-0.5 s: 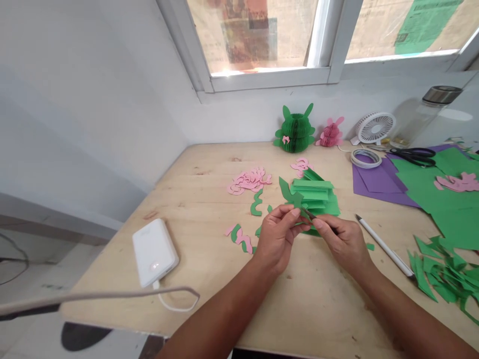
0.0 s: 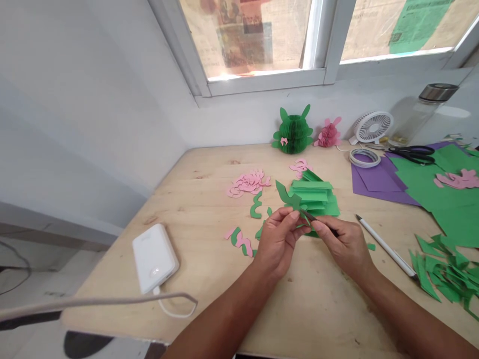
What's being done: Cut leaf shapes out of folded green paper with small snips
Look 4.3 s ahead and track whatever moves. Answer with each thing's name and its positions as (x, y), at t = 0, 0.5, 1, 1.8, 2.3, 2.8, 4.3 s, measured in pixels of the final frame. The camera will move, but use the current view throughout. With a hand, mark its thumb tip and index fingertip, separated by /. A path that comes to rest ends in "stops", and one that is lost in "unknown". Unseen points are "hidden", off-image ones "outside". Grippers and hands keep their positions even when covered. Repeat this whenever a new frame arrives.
wavy green paper cutout: (292, 200) (292, 201) (293, 201) (304, 211) (314, 221) (316, 220) (322, 212)
small snips: (312, 219) (313, 220) (316, 221) (328, 210) (336, 211) (341, 211) (355, 209)
left hand: (302, 213)/(294, 214) (301, 213)/(295, 214) (303, 214)/(295, 215) (304, 217)/(295, 216) (311, 226)/(310, 223) (323, 233)/(322, 227) (314, 225)/(308, 227)
right hand: (313, 223)/(309, 235) (313, 223)/(308, 234) (313, 223)/(305, 230) (329, 208)/(317, 220) (320, 213)/(321, 221) (322, 212)/(323, 220) (334, 208)/(337, 216)

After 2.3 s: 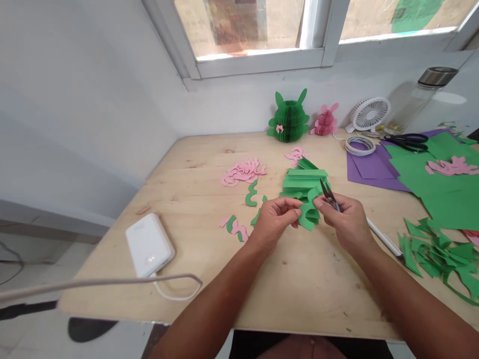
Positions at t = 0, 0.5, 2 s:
wavy green paper cutout: (308, 207) (310, 207) (317, 199)
small snips: (330, 197) (335, 197) (349, 195)
left hand: (306, 212)/(305, 209) (317, 218)/(316, 213) (309, 210)/(303, 213)
right hand: (314, 199)/(315, 207) (316, 198)/(317, 206) (329, 194)/(331, 202)

